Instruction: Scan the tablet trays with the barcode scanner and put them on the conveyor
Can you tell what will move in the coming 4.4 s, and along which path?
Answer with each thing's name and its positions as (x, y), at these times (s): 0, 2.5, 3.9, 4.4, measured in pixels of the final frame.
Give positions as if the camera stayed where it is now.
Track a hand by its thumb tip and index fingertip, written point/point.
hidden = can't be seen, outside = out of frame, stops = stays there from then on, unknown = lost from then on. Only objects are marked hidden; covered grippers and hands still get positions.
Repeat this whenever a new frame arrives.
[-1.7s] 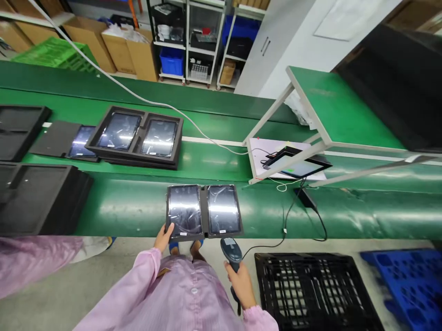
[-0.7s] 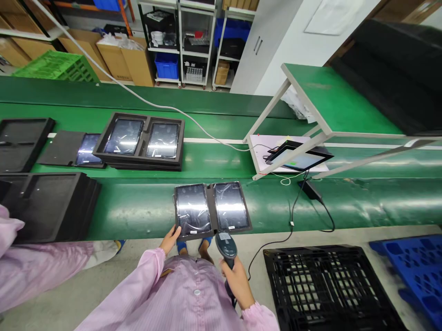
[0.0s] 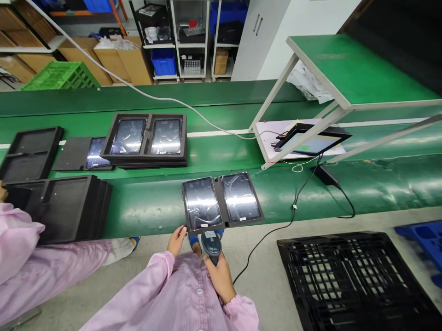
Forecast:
handheld barcode scanner: (211, 246) (296, 231) (255, 233) (215, 243)
black foam tray with two tablets: (222, 201) (216, 149) stops
left hand: (186, 226)/(186, 225) (199, 156)/(195, 156) (188, 221)/(187, 219) (191, 224)/(190, 222)
right hand: (205, 254)/(207, 251) (288, 236)/(287, 241) (250, 239)/(249, 238) (216, 253)/(215, 249)

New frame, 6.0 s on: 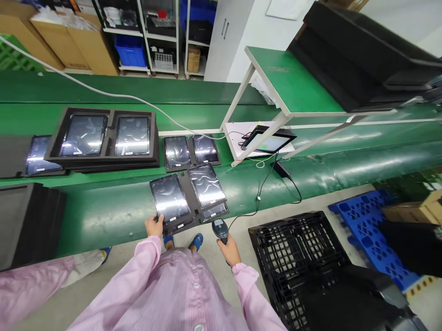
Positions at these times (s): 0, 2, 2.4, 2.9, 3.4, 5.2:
handheld barcode scanner: hidden (185, 245) (199, 238) (248, 194) (250, 183) (250, 183)
left hand: (164, 213)/(160, 214) (168, 220)/(164, 219) (167, 219)/(164, 218) (160, 226)/(160, 221) (162, 224)/(153, 219) (163, 213)/(151, 207)

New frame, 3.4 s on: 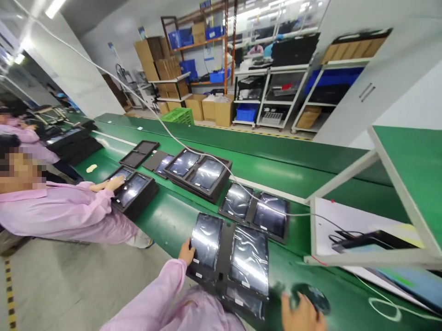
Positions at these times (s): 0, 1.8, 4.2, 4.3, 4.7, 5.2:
black foam tray with two tablets: (227, 250) (227, 246) hidden (254, 199) (230, 251) (230, 252)
left hand: (194, 248)/(191, 237) (200, 239)/(195, 226) unknown
right hand: (287, 297)/(298, 294) (256, 261)/(268, 264) unknown

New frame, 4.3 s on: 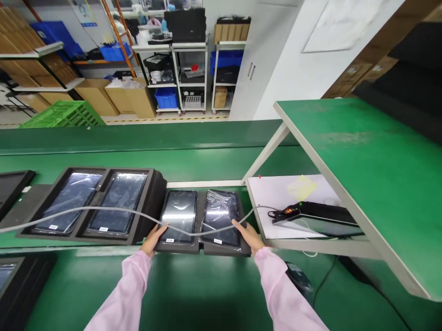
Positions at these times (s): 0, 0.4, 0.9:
black foam tray with two tablets: (200, 219) (195, 310) (195, 313)
left hand: (168, 226)/(168, 224) (150, 320)/(146, 303) outside/(207, 310)
right hand: (234, 224)/(234, 225) (240, 312)/(247, 293) (236, 312)/(245, 289)

